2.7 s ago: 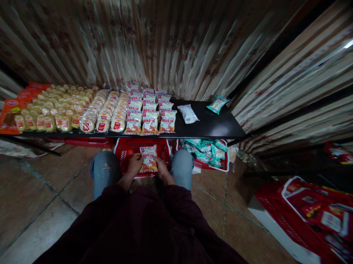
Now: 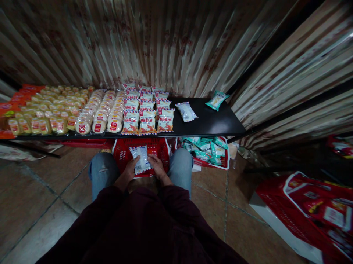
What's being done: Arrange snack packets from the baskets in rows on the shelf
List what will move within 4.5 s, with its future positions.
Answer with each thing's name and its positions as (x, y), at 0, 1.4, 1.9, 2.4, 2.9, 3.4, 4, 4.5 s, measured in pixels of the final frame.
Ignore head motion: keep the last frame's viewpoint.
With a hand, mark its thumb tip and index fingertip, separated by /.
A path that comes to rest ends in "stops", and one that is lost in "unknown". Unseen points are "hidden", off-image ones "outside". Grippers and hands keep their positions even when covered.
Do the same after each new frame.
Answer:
white and orange snack packet with striped edges: (141, 160) (145, 158) (148, 155) (149, 156) (148, 156) (149, 158) (151, 158) (158, 151)
left hand: (141, 156)/(143, 156) (144, 156)/(143, 157) (145, 158)/(144, 157) (145, 161)/(143, 158) (146, 162)/(144, 157) (145, 158)/(144, 159) (148, 158)/(149, 156) (155, 151)/(155, 151)
right hand: (148, 158)/(148, 156) (147, 159)/(148, 155) (146, 162)/(147, 157) (152, 160)/(153, 153) (151, 158)/(151, 155) (151, 159)/(151, 156) (154, 161)/(154, 156) (162, 154)/(160, 149)

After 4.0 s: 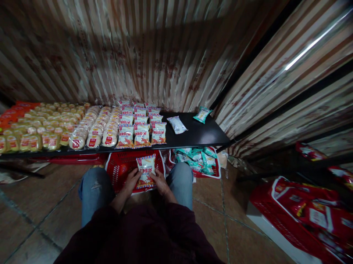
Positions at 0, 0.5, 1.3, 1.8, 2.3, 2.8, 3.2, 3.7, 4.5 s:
white and orange snack packet with striped edges: (146, 171) (152, 163) (164, 142) (163, 138) (165, 137) (171, 136) (165, 135) (162, 133) (162, 136)
left hand: (143, 170)/(144, 169) (149, 163)/(150, 163) (160, 145)/(159, 143) (160, 142)/(158, 140) (162, 141)/(161, 139) (168, 141)/(164, 136) (161, 141)/(157, 135) (159, 139)/(156, 133) (156, 142)/(152, 134)
right hand: (149, 173)/(148, 169) (156, 165)/(154, 161) (165, 147)/(166, 143) (165, 141)/(165, 138) (168, 139)/(167, 137) (174, 136)/(172, 136) (168, 137)/(166, 136) (165, 134)/(164, 133) (161, 136)/(170, 130)

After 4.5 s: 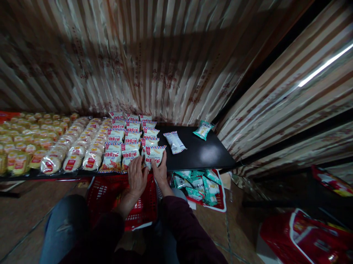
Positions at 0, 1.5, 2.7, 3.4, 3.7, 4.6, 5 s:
white and orange snack packet with striped edges: (154, 158) (153, 154) (152, 152) (150, 155) (151, 156) (145, 176) (140, 186)
left hand: (146, 167)/(142, 157) (136, 167)/(137, 160) (134, 166)/(137, 160) (135, 171)/(137, 160) (135, 173)/(137, 161) (133, 202)/(139, 191) (133, 205)/(136, 191)
right hand: (152, 160)/(165, 151) (151, 154)/(163, 147) (148, 157)/(162, 148) (147, 160)/(159, 149) (148, 160)/(160, 150) (144, 182)/(155, 170) (140, 192)/(151, 178)

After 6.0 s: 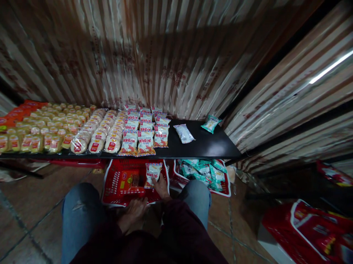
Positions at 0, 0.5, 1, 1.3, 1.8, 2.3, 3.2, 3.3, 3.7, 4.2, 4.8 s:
white and orange snack packet with striped edges: (153, 175) (143, 174) (131, 151) (130, 151) (129, 147) (130, 145) (132, 142) stops
left hand: (145, 206)/(147, 200) (143, 204)/(145, 198) (125, 164)/(122, 155) (129, 158)/(127, 149) (128, 155)/(126, 146) (130, 150)/(127, 141) (139, 149)/(132, 139) (138, 148)/(133, 139) stops
right hand: (153, 179)/(155, 175) (144, 179)/(145, 174) (130, 159)/(134, 151) (131, 155)/(133, 149) (132, 152)/(133, 146) (132, 148)/(138, 137) (145, 149)/(146, 139) stops

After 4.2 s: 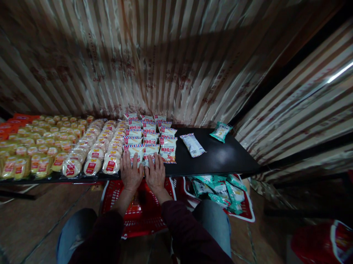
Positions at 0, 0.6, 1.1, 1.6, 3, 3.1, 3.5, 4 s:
left hand: (141, 165)/(137, 154) (142, 166)/(137, 155) (140, 167)/(134, 157) (140, 161)/(137, 150) (147, 202)/(151, 192) (149, 205)/(153, 195) (173, 209)/(177, 201) (179, 211)/(179, 202)
right hand: (148, 167)/(149, 156) (148, 168)/(150, 157) (148, 171)/(151, 159) (147, 171)/(150, 159) (154, 195)/(152, 182) (157, 199)/(154, 186) (184, 194)/(184, 185) (184, 195)/(184, 185)

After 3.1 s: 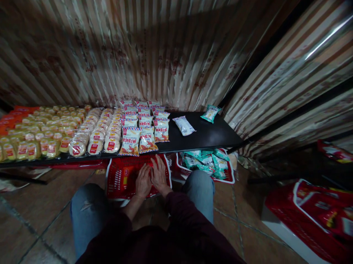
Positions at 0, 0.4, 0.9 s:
left hand: (148, 174)/(151, 167) (168, 176)/(171, 171) (173, 178)/(173, 172)
right hand: (154, 169)/(151, 159) (177, 166)/(177, 159) (178, 167)/(178, 160)

